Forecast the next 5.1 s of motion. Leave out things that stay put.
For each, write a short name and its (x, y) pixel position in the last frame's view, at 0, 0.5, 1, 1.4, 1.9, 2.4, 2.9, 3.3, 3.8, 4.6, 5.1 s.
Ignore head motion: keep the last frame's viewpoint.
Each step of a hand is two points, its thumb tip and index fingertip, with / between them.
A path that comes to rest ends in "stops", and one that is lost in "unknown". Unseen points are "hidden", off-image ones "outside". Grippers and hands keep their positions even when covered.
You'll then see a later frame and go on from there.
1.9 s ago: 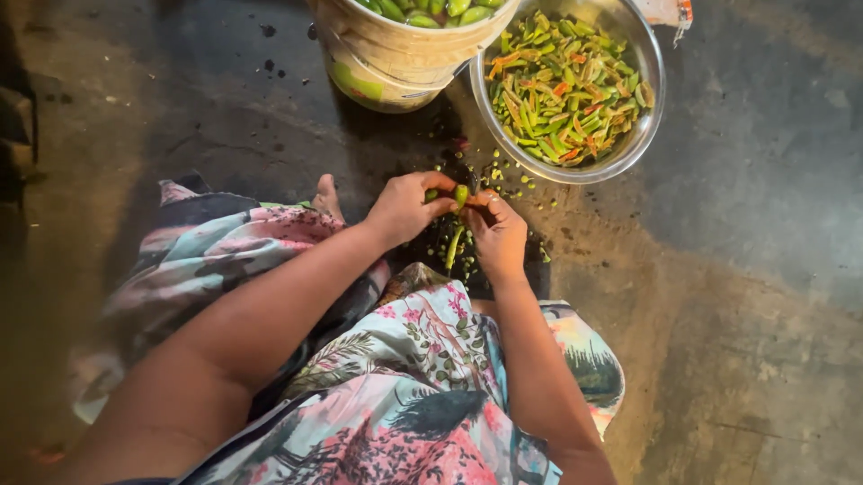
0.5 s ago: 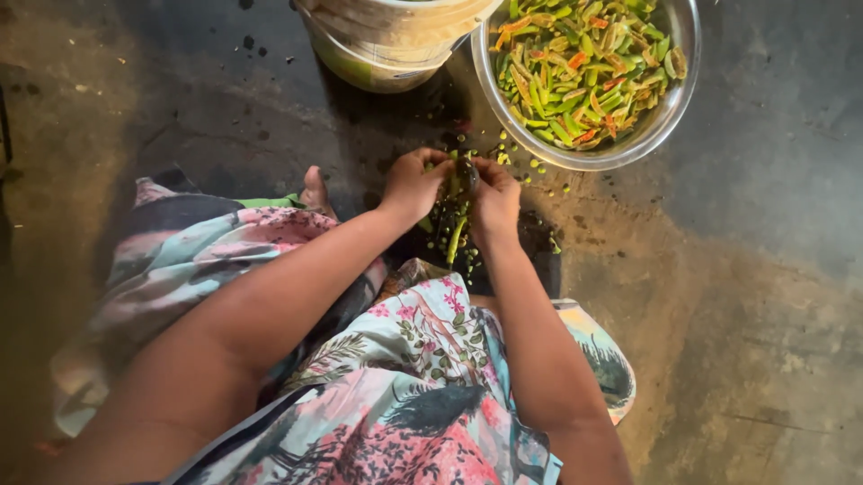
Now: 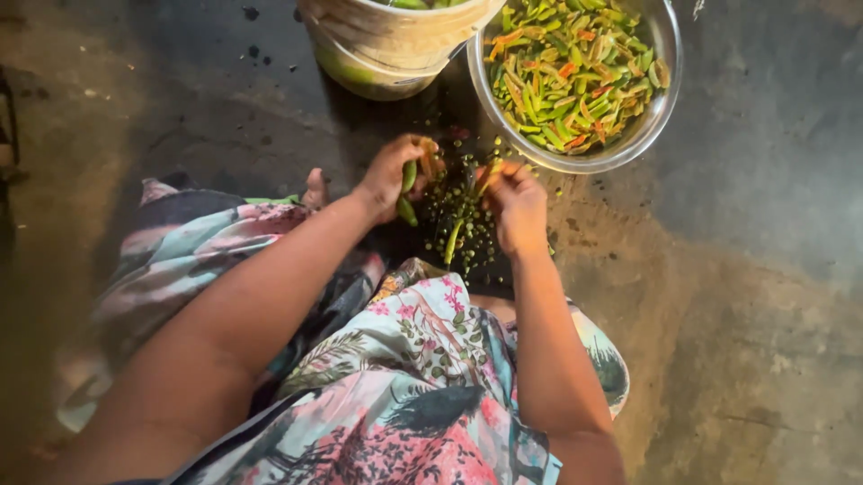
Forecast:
small green ivy gourd: (485, 176) (457, 187) (458, 180) (456, 173) (452, 163) (457, 180) (458, 207) (446, 174) (446, 186) (455, 191) (461, 185)
small green ivy gourd: (406, 210) (412, 213) (418, 216) (423, 218) (422, 215) (420, 225) (400, 242) (403, 226) hidden hidden hidden
left hand: (425, 146)/(435, 144) (448, 187)/(447, 177) (451, 179)/(446, 168) (454, 156)/(454, 150) (452, 149)/(450, 149) (453, 166)/(452, 165) (453, 198)/(453, 196) (440, 167)/(435, 164) (442, 192)/(443, 182) (446, 202)/(446, 184) (450, 186)/(449, 176)
right hand: (490, 174)/(491, 165) (464, 194)/(466, 185) (470, 183)/(468, 177) (467, 173)/(468, 165) (477, 176)/(480, 154) (458, 186)/(466, 183) (460, 201)/(436, 207) (473, 227)/(469, 217) (470, 214)/(473, 209) (459, 203)/(463, 193) (467, 192)/(471, 183)

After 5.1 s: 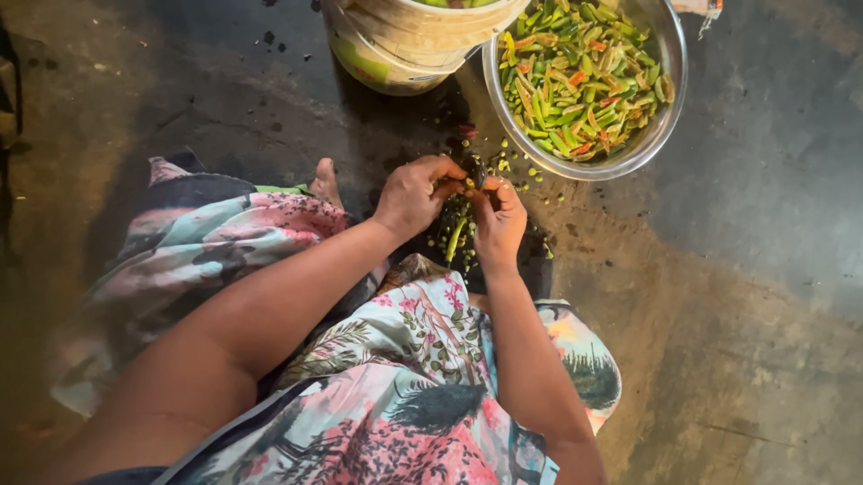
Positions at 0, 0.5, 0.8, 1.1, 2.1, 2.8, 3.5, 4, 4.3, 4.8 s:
small green ivy gourd: (469, 185) (468, 176) (479, 160) (475, 157) hidden hidden hidden hidden hidden hidden
small green ivy gourd: hidden hidden (432, 214) (431, 215) (427, 217) (453, 187) (447, 168) (462, 191) (464, 187) (467, 186)
left hand: (460, 185)/(459, 175) (457, 179)/(454, 168) (468, 160)/(467, 152) (466, 159)/(466, 155) (428, 155)/(435, 161) (450, 163)/(450, 157) (447, 157)/(440, 160) (453, 196)/(460, 186) (452, 197)/(456, 176) (452, 187)/(460, 174)
right hand: (474, 192)/(479, 184) (467, 185)/(467, 172) (486, 166)/(486, 157) (480, 166)/(479, 154) (447, 217)/(450, 205) (470, 200)/(474, 195) (460, 181)/(472, 181) (465, 198)/(465, 193) (470, 196)/(473, 184) (475, 195)/(476, 185)

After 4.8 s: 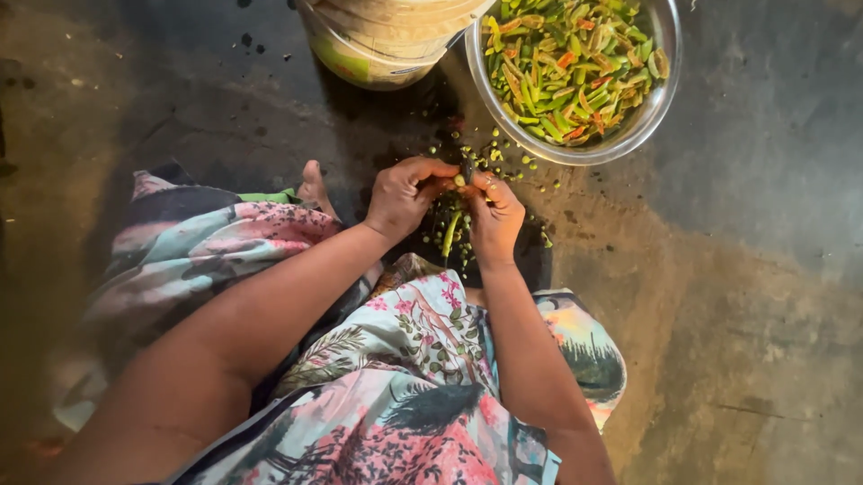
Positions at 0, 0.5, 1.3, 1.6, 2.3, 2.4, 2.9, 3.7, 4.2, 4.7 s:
small green ivy gourd: (460, 181) (456, 177) (469, 151) (444, 172) (460, 187) (460, 184) (460, 178) (455, 166) (466, 160) (494, 189)
small green ivy gourd: hidden hidden hidden hidden (431, 172) (431, 175) (435, 169) (433, 163) (430, 149) hidden
left hand: (444, 182)/(451, 169) (447, 167)/(446, 161) (448, 152)/(452, 142) (441, 159)/(445, 152) (451, 181)/(450, 168) (451, 188)/(454, 173) (453, 179)/(450, 167) (445, 168)/(442, 163) (448, 152)/(447, 147) (440, 164)/(434, 154)
right hand: (469, 189)/(470, 178) (463, 170)/(462, 164) (474, 156)/(470, 147) (466, 175)/(465, 167) (460, 198)/(466, 193) (460, 194)/(467, 191) (475, 183)/(476, 176) (464, 170)/(460, 158) (481, 159)/(485, 146) (507, 173)/(500, 171)

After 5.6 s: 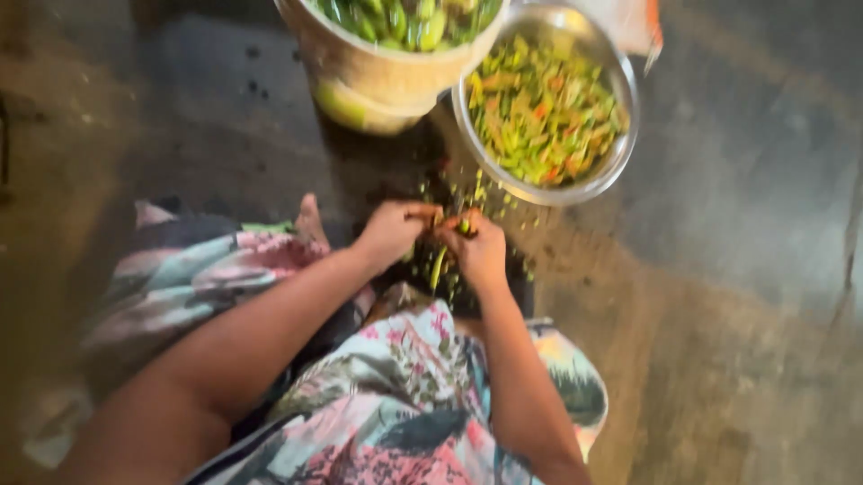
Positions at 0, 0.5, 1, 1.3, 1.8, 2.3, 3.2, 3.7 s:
small green ivy gourd: (450, 222) (445, 215) (446, 211) (440, 201) (444, 233) hidden hidden hidden
left hand: (431, 221)/(445, 209) (437, 221)/(435, 210) (435, 210)/(433, 200) (435, 201)/(433, 193) (440, 239)/(438, 241) (443, 227)/(447, 218) (427, 218)/(434, 202) (435, 205)/(435, 187)
right hand: (441, 231)/(448, 229) (447, 225)/(450, 224) (454, 215)/(450, 209) (450, 205)/(448, 200) (440, 236)/(440, 229) (557, 100)/(576, 72) (447, 225)/(451, 224) (442, 214)/(452, 209)

